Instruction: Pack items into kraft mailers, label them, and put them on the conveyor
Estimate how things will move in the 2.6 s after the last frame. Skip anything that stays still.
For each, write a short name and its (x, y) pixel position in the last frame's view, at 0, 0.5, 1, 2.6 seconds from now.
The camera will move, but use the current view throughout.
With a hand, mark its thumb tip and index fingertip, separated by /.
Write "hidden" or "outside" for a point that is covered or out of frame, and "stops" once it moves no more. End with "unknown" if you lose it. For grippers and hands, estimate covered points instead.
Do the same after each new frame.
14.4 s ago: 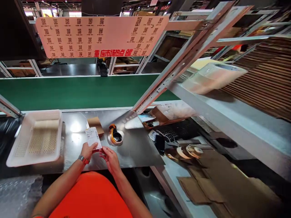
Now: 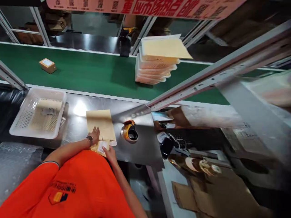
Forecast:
left hand: (96, 137)/(100, 131) (101, 142)/(103, 133) (100, 135)/(104, 129) (99, 137)/(109, 126)
right hand: (102, 146)/(105, 146) (100, 133)/(99, 133) (100, 140)/(100, 141) outside

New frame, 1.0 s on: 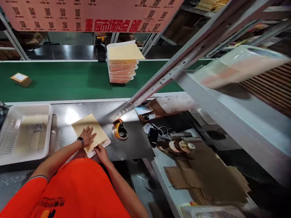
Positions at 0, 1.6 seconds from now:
right hand: (93, 147)/(94, 148) outside

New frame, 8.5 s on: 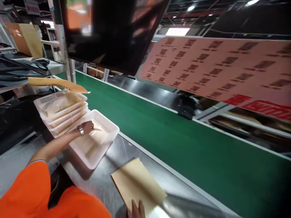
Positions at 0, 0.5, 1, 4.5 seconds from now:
kraft mailer: hidden (127, 176) (127, 176) (134, 178)
white shipping label: (97, 127) (84, 99) (110, 149) (132, 189)
left hand: (92, 127)/(92, 128) (83, 102)/(82, 103) (108, 155)/(107, 154) (103, 184)/(98, 185)

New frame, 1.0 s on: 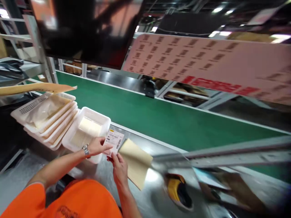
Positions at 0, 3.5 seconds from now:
white shipping label: (114, 143) (134, 168)
left hand: (114, 149)/(111, 148) (114, 176)/(109, 179)
right hand: (112, 152)/(109, 153) (130, 176)/(134, 180)

